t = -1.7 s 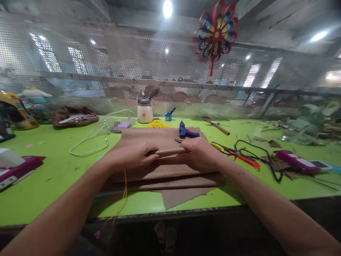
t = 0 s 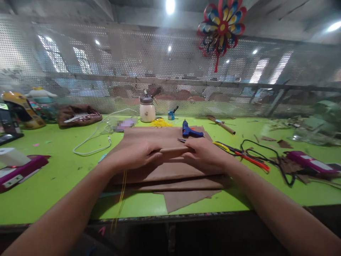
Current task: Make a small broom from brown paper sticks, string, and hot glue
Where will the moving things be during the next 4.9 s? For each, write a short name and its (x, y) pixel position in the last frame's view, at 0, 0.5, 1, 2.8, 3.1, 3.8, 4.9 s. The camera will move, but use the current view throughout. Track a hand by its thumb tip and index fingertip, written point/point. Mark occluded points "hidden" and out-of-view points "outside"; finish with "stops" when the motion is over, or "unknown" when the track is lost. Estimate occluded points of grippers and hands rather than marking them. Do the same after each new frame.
brown paper roll with yellow string: (169, 150) (171, 148) (170, 151) (169, 152) (171, 151) (166, 152) (156, 136)
left hand: (162, 155)/(163, 157) (163, 152)/(160, 152) (162, 154)/(156, 157) (164, 156)/(158, 160) (163, 155)/(162, 158) (158, 155)/(164, 150) (155, 133)/(157, 133)
right hand: (184, 154)/(188, 154) (186, 152)/(188, 155) (185, 157)/(189, 156) (184, 159)/(188, 159) (188, 160)/(188, 159) (186, 158)/(181, 160) (168, 151)/(164, 154)

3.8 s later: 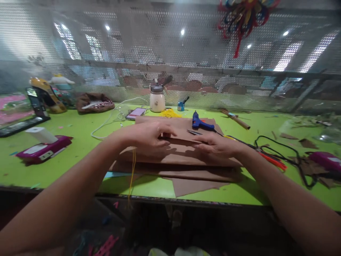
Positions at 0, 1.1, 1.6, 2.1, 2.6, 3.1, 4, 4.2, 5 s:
brown paper roll with yellow string: (176, 142) (166, 125) (167, 128) (170, 132) (166, 131) (164, 132) (161, 125) (159, 122) (163, 123)
left hand: (168, 143)/(174, 139) (166, 121)/(168, 122) (165, 124)/(169, 123) (166, 123)/(168, 124) (159, 119)/(160, 121) (160, 121)/(162, 123) (158, 114)/(158, 115) (158, 113)/(157, 115) (164, 121)/(163, 117)
right hand: (195, 148)/(189, 150) (178, 140)/(173, 143) (180, 145)/(177, 152) (182, 148)/(177, 153) (181, 157)/(177, 136) (179, 164)/(178, 161) (176, 147)/(175, 150) (178, 142)/(177, 152) (180, 140)/(178, 148)

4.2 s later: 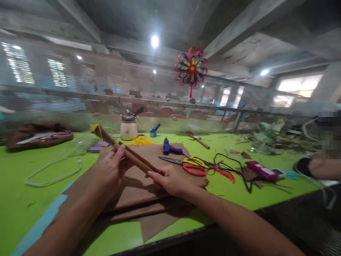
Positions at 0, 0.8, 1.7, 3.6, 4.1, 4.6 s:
brown paper roll with yellow string: (130, 155) (135, 155) (134, 159) (140, 169) (136, 168) (136, 171)
blue hot glue gun: (170, 149) (170, 149) (170, 149) (171, 151) (168, 150) (179, 136)
left hand: (129, 146)/(128, 148) (136, 154)/(135, 150) (136, 156)/(137, 154) (141, 160)/(142, 159) (139, 159)/(139, 157) (140, 162)/(139, 160)
right hand: (149, 173)/(149, 184) (151, 171)/(150, 179) (146, 179)/(147, 189) (183, 148)/(180, 148) (173, 155)/(172, 150) (179, 146)/(175, 145)

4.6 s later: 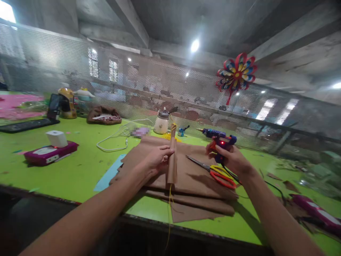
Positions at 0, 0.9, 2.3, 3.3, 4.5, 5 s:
blue hot glue gun: (220, 138) (209, 151) (209, 150) (209, 151) (210, 149) (210, 148)
left hand: (177, 152)/(175, 150) (183, 156)/(182, 154) (182, 157)/(183, 153) stops
right hand: (216, 148)/(210, 146) (211, 154)/(207, 161) (210, 153)/(206, 159) (210, 155)/(205, 158) (212, 152)/(207, 157) (212, 152)/(208, 157)

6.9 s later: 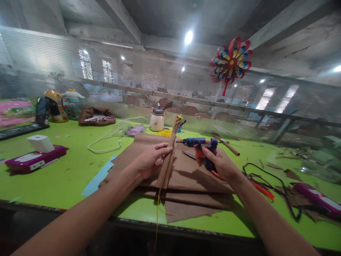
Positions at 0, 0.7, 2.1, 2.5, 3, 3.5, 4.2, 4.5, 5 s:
blue hot glue gun: (202, 144) (202, 144) (201, 147) (198, 151) (198, 148) (197, 153) (196, 156) (198, 148) (197, 154)
right hand: (202, 149)/(198, 152) (202, 149)/(200, 157) (201, 151)/(197, 154) (199, 155)/(195, 162) (199, 152)/(197, 161) (197, 157)/(199, 168) (197, 162)/(198, 172) (198, 151)/(199, 162) (197, 159)/(198, 168)

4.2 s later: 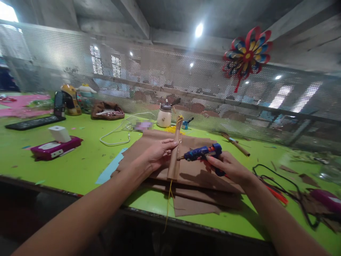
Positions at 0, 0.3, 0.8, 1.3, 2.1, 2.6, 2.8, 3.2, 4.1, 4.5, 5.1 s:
blue hot glue gun: (206, 153) (208, 144) (206, 150) (207, 154) (208, 152) (209, 152) (208, 153) (209, 159) stops
left hand: (179, 144)/(179, 143) (181, 146)/(183, 143) (181, 146)/(182, 143) (179, 145)/(180, 142) (178, 144)/(180, 141) (177, 144)/(178, 143) (179, 146)/(179, 145) (177, 146)/(179, 146) (180, 150)/(180, 150) stops
right hand: (207, 158)/(207, 168) (208, 148)/(208, 159) (207, 155)/(207, 164) (208, 159)/(208, 168) (209, 157)/(209, 167) (210, 158)/(206, 164) (209, 160)/(210, 168) (209, 167)/(208, 172) (210, 168)/(211, 175) (209, 167)/(209, 172) (209, 167)/(207, 170)

